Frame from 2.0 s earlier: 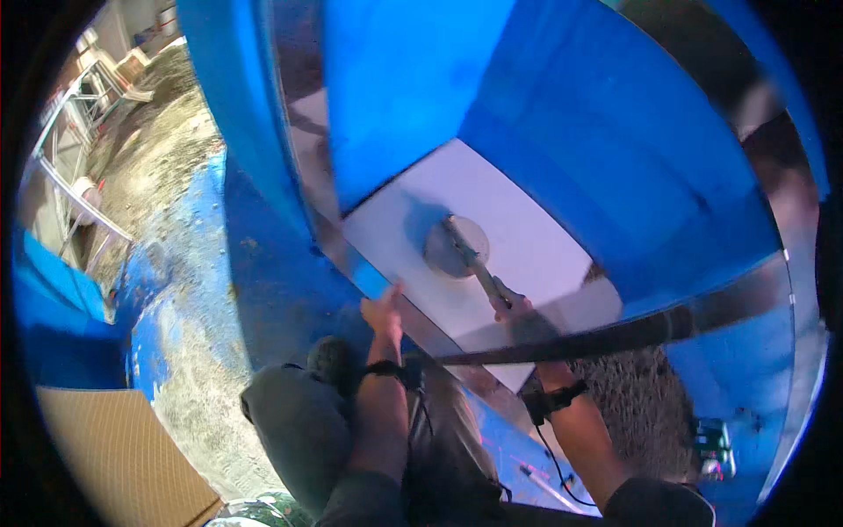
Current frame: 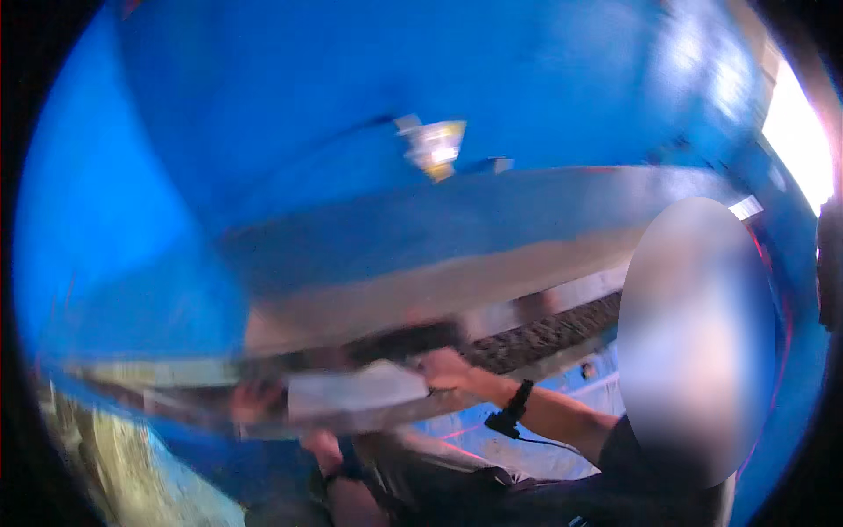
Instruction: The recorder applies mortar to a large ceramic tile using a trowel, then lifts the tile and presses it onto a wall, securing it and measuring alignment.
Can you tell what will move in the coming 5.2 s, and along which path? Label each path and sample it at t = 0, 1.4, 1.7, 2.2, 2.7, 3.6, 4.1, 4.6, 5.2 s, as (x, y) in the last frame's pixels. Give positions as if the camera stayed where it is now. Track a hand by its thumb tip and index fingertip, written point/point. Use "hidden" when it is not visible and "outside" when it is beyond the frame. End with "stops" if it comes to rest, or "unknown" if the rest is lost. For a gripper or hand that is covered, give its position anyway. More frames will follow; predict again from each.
tape measure with extended white blade: hidden (516, 451) (430, 476) (353, 483) (341, 495) (318, 491) (316, 489) (318, 490) (313, 505)
left hand: (324, 423)/(318, 419) (361, 457)/(362, 453) (401, 475)/(404, 459) (283, 470)/(289, 467) (277, 463)/(281, 463) (263, 446)/(266, 448) (262, 444)/(265, 448) (262, 445)/(266, 451) (246, 494)/(254, 495)
right hand: (417, 381)/(423, 376) (463, 439)/(464, 448) (391, 460)/(397, 467) (407, 475)/(417, 477) (422, 487)/(424, 471) (417, 484)/(429, 476) (417, 483)/(425, 473) (417, 483)/(425, 476) (458, 465)/(469, 458)

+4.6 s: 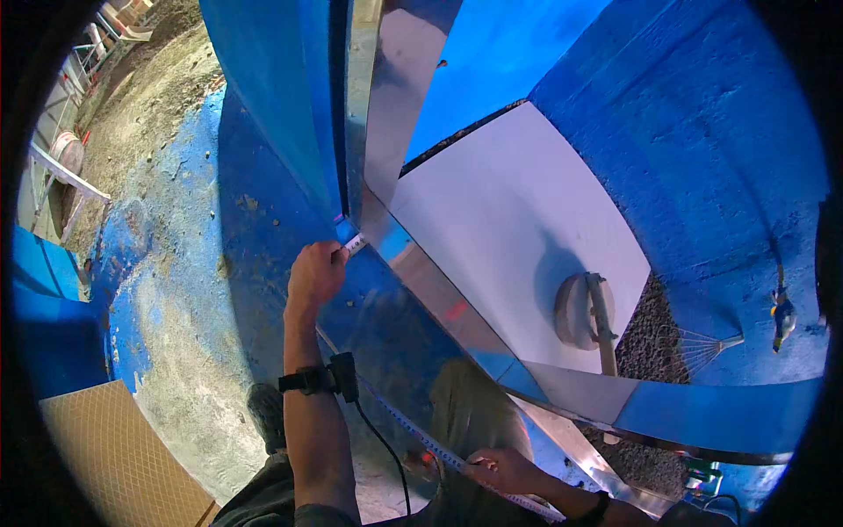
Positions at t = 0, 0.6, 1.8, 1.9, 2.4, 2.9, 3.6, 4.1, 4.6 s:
round-headed tile beater with wooden handle: (594, 321) (594, 321) (587, 290) (573, 267) (523, 198) (511, 183) (562, 159) (517, 190) (526, 203)
tape measure with extended white blade: (390, 411) (357, 410) (257, 328) stops
left hand: (343, 252)/(336, 260) (241, 266)/(246, 275) (441, 258)/(411, 270) (439, 262)/(413, 270) (444, 258)/(404, 277) (417, 266)/(384, 278) (435, 262)/(417, 273) (428, 264)/(398, 272) (429, 262)/(400, 277)
right hand: (467, 473)/(468, 465) (517, 491)/(515, 486) (597, 384)/(599, 367) (591, 328)/(592, 305) (563, 265)/(559, 229) (559, 244)/(549, 215) (577, 211)/(571, 199) (556, 240)/(552, 213) (548, 256)/(543, 231)

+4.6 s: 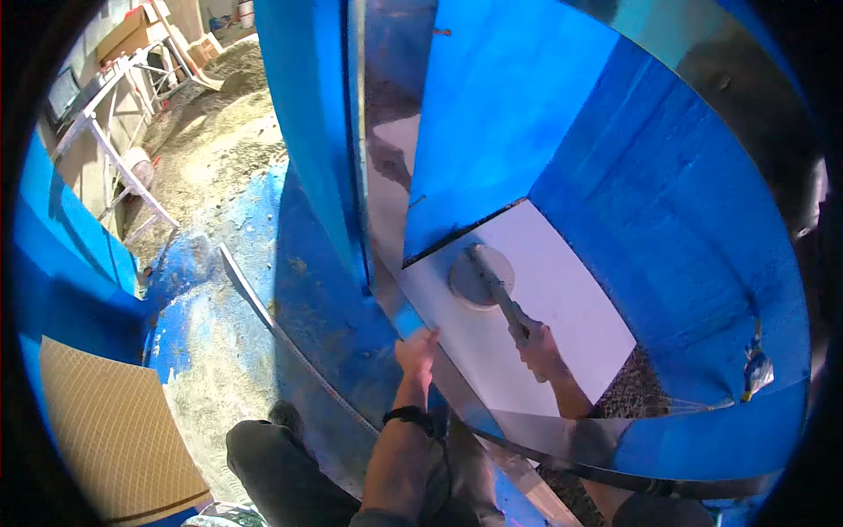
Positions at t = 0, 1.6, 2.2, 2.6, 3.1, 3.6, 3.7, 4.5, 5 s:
round-headed tile beater with wooden handle: (494, 287) (549, 377) (575, 404) (582, 361) (557, 335) (541, 417) (556, 433) (570, 402) hidden
left hand: (426, 329)/(405, 340) (444, 348)/(419, 345) (446, 355)/(431, 343) (454, 355)/(438, 349) (453, 361)/(430, 350) (411, 320)/(388, 323) (415, 300)/(398, 309) (421, 368)/(421, 335) (439, 376)/(437, 355)
right hand: (509, 328)/(508, 309) (564, 444)/(571, 428) (575, 450)/(585, 430) (578, 420)/(582, 412) (579, 394)/(575, 388) (549, 463)/(558, 449) (549, 475)/(560, 460) (559, 465)/(566, 446) (557, 452)/(565, 441)

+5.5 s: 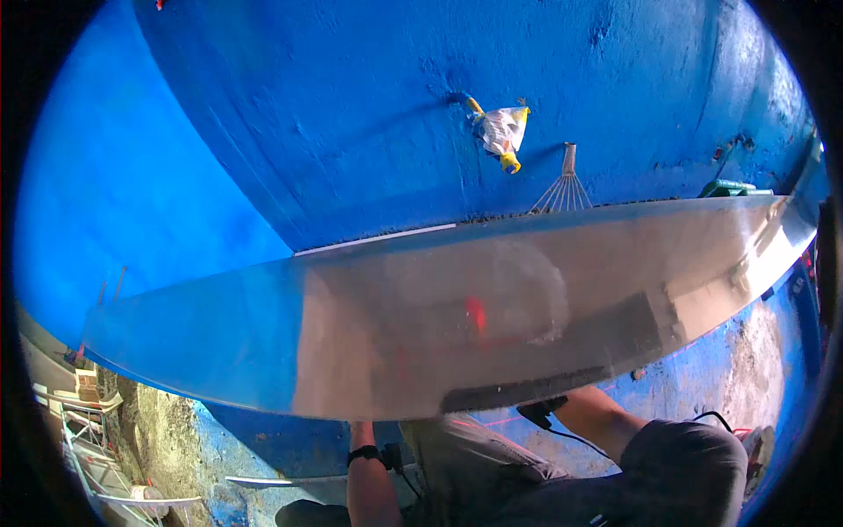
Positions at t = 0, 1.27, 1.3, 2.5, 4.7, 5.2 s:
left hand: (366, 410)/(363, 403) (362, 394)/(353, 387) (365, 392)/(355, 384) (387, 415)/(376, 408) (384, 406)/(376, 402) (402, 393)/(396, 393)
right hand: (478, 336)/(472, 323) (479, 370)/(470, 359) (482, 370)/(474, 359) (465, 352)/(455, 334) (539, 366)/(526, 352) (488, 330)/(484, 313)

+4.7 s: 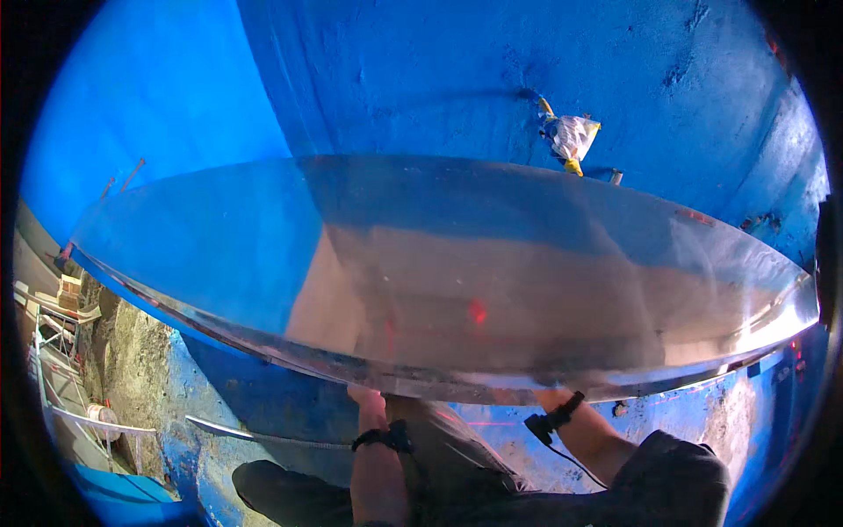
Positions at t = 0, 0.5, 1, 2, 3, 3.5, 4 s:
round-headed tile beater with wooden handle: hidden hidden (463, 298) (478, 312) (434, 288) (376, 266) (379, 234)
left hand: (371, 377)/(363, 372) (391, 369)/(386, 367) (455, 399)/(434, 386) (459, 380)/(418, 368) (294, 341)/(296, 357) (298, 344)/(297, 348) (309, 337)/(308, 343)
right hand: (541, 378)/(532, 361) (502, 329)/(501, 311) (489, 326)/(485, 306) (486, 324)/(480, 305) (488, 328)/(489, 332) (435, 297)/(423, 292) (422, 282)/(414, 262)

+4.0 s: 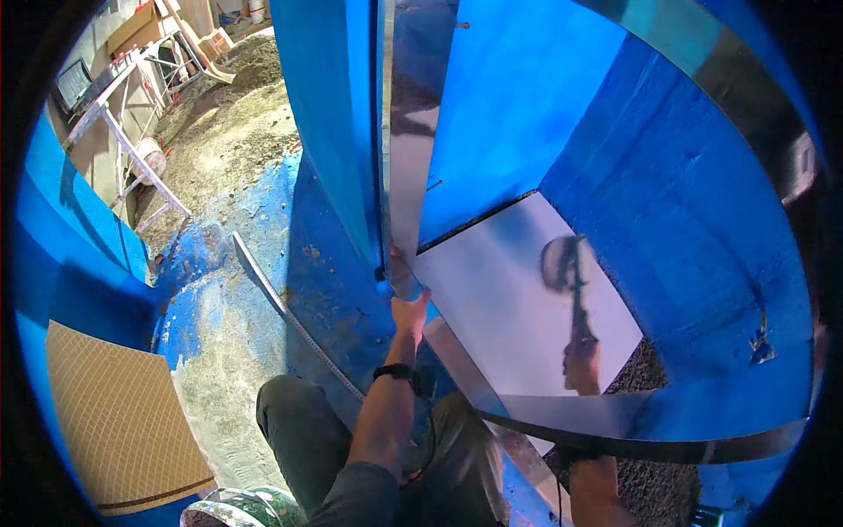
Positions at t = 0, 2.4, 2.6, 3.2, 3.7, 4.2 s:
round-headed tile beater with wooden handle: (573, 277) (574, 325) (572, 333) (563, 333) (557, 392) (549, 389)
left hand: (420, 292)/(413, 295) (441, 323)/(411, 320) (462, 357)/(427, 346) (463, 360)/(435, 344) (472, 360)/(443, 346) (456, 353)/(427, 342)
right hand: (571, 347)/(576, 324) (584, 402)/(581, 397) (570, 392)/(568, 389) (573, 424)/(578, 404) (555, 443)/(567, 430) (510, 472)/(521, 452)

